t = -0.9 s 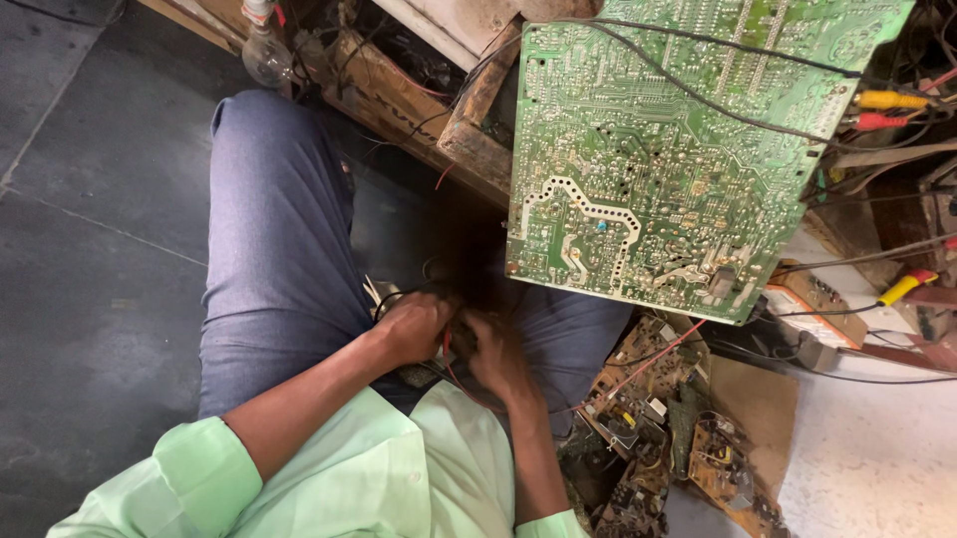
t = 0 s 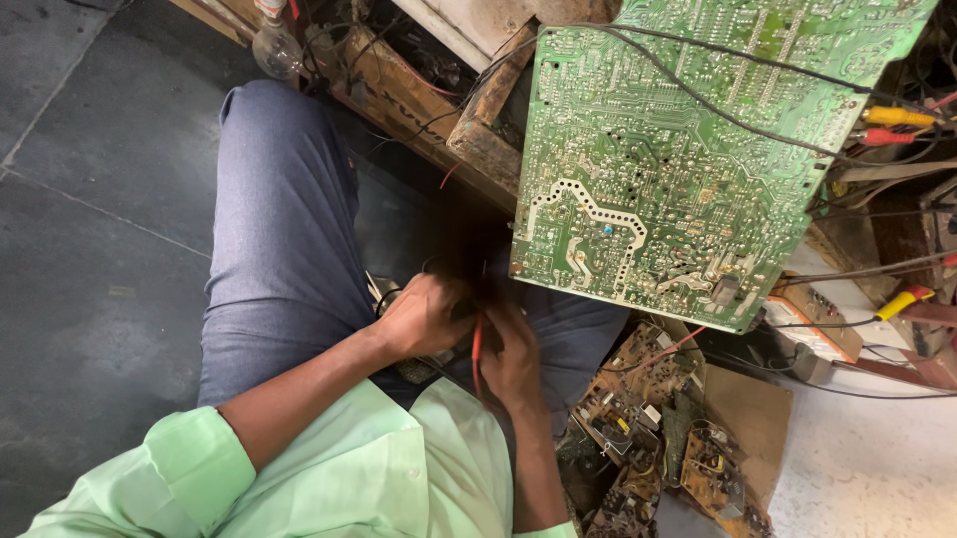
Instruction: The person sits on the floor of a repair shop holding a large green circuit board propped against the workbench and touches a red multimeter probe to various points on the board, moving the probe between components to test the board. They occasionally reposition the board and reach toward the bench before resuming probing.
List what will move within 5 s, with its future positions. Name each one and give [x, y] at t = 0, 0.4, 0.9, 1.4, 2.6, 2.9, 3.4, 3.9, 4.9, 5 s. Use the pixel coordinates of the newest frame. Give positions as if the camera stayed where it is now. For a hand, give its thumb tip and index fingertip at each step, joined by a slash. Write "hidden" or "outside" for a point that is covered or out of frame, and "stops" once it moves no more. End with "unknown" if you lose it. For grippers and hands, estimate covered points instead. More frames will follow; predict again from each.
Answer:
red multimeter probe: [477, 344] [507, 357] [638, 318] [656, 277] [632, 248] [622, 244] [615, 243] [625, 259] [640, 270] [641, 271]
left hand: [474, 318]/[471, 304] [483, 347]/[513, 302] [455, 260]/[459, 255] [462, 261]/[464, 257] [456, 260]/[462, 253] [457, 258]/[462, 252] [457, 258]/[461, 252] [461, 260]/[462, 259] stops
right hand: [484, 327]/[484, 298] [493, 339]/[505, 328] [624, 322]/[652, 290] [653, 265]/[670, 250] [627, 243]/[642, 227] [618, 241]/[630, 225] [610, 238]/[625, 221] [616, 249]/[625, 231] [625, 267]/[644, 250] [625, 270]/[644, 250]

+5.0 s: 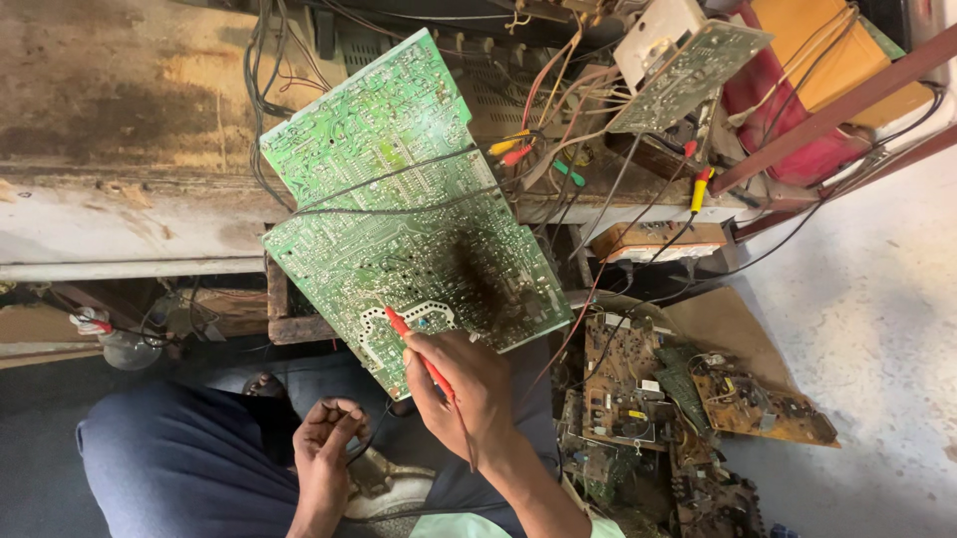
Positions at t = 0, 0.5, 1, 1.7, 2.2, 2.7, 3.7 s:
left hand: [354, 413]/[354, 410] [356, 414]/[358, 413] [357, 413]/[358, 412] [353, 412]/[356, 411] [353, 412]/[354, 410] [352, 407]/[352, 405] [339, 403]/[335, 400]
right hand: [409, 355]/[408, 335] [416, 353]/[416, 333] [418, 350]/[418, 331] [412, 350]/[412, 330] [411, 354]/[409, 335] [413, 346]/[414, 329] [392, 339]/[396, 317]

